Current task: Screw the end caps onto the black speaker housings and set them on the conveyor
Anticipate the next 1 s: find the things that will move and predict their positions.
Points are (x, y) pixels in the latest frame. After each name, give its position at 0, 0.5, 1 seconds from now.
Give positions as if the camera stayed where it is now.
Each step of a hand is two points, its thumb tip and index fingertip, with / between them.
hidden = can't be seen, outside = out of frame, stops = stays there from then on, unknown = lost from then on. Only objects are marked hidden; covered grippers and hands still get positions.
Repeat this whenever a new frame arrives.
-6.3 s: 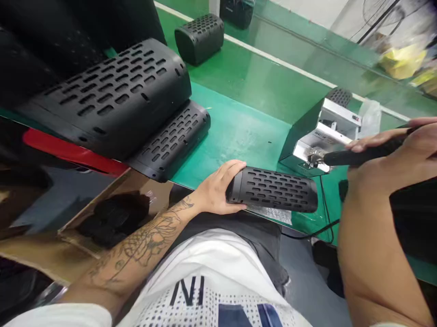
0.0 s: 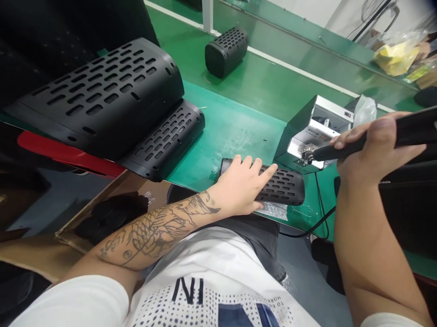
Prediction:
black electric screwdriver: (382, 138) (367, 162) (333, 216)
left hand: (262, 204)/(274, 165) (244, 199)/(255, 162) (245, 200)/(256, 163)

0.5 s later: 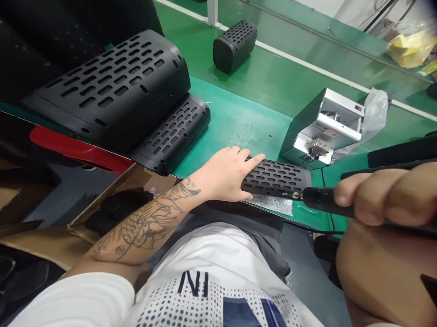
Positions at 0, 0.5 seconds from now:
black electric screwdriver: (383, 154) (351, 204)

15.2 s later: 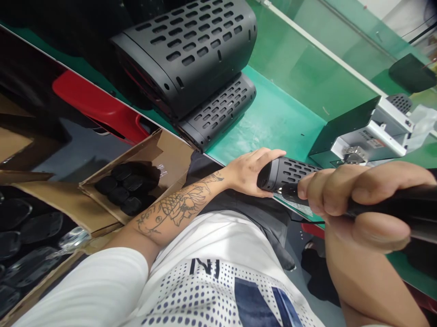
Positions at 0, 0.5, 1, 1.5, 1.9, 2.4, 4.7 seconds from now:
black electric screwdriver: (376, 202) outside outside outside outside outside hidden
black slotted speaker housing: (297, 178) (292, 186) (296, 190) (299, 175) stops
left hand: (272, 194)/(287, 154) (265, 227)/(272, 189) (287, 207)/(321, 184) (283, 191)/(311, 160) (287, 191)/(313, 161) (289, 192)/(312, 161) (269, 187)/(283, 147)

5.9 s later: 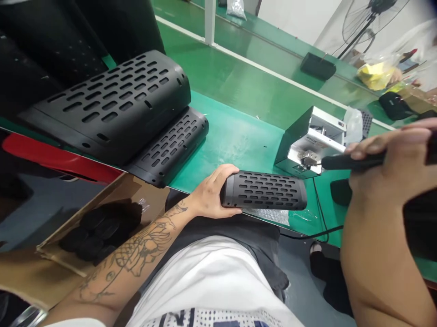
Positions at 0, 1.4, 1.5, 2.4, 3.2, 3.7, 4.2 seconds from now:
black electric screwdriver: hidden (270, 217) (265, 221) (263, 230) (298, 204) (349, 226) (378, 238)
black slotted speaker housing: (264, 191) (253, 192) (253, 193) (254, 193) (252, 192) (256, 152) (271, 74)
left hand: (239, 209)/(241, 171) (244, 217)/(243, 173) (244, 218)/(243, 174) (244, 217)/(245, 171) (241, 215)/(243, 169) (238, 190)/(208, 150) (276, 90)/(257, 74)

